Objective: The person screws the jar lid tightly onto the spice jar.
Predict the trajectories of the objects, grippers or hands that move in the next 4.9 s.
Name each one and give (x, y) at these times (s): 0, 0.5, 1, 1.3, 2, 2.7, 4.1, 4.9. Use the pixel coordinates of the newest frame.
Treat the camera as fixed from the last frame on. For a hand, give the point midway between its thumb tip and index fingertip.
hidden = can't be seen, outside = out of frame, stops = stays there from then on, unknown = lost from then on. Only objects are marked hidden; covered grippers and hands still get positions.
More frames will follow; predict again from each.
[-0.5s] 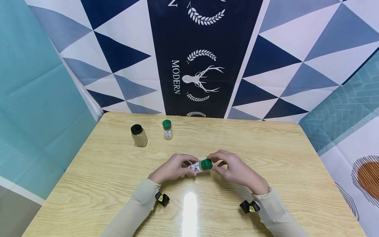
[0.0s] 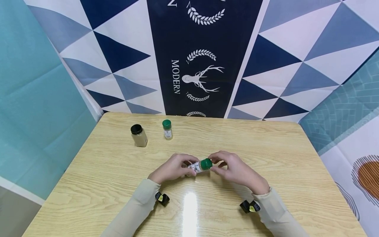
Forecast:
green-lidded spice jar: (200, 166) (200, 166) (200, 166) (200, 166) (201, 165) (198, 162) (193, 159) (193, 157)
left hand: (205, 168) (205, 168) (205, 168) (205, 168) (205, 168) (204, 163) (196, 154) (198, 155)
right hand: (215, 164) (215, 163) (215, 164) (215, 165) (213, 164) (210, 160) (203, 164) (197, 163)

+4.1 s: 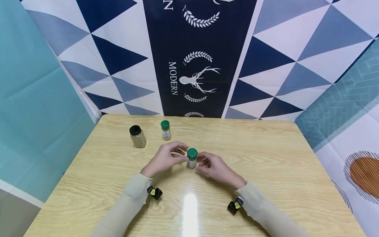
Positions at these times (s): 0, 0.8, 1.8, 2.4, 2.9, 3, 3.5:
green-lidded spice jar: (192, 159) (191, 157) (190, 147) (189, 142) (188, 139) (188, 138) hidden
left hand: (195, 154) (197, 155) (193, 147) (191, 142) stops
right hand: (201, 164) (195, 163) (197, 153) (197, 147) (196, 143) (196, 142) unknown

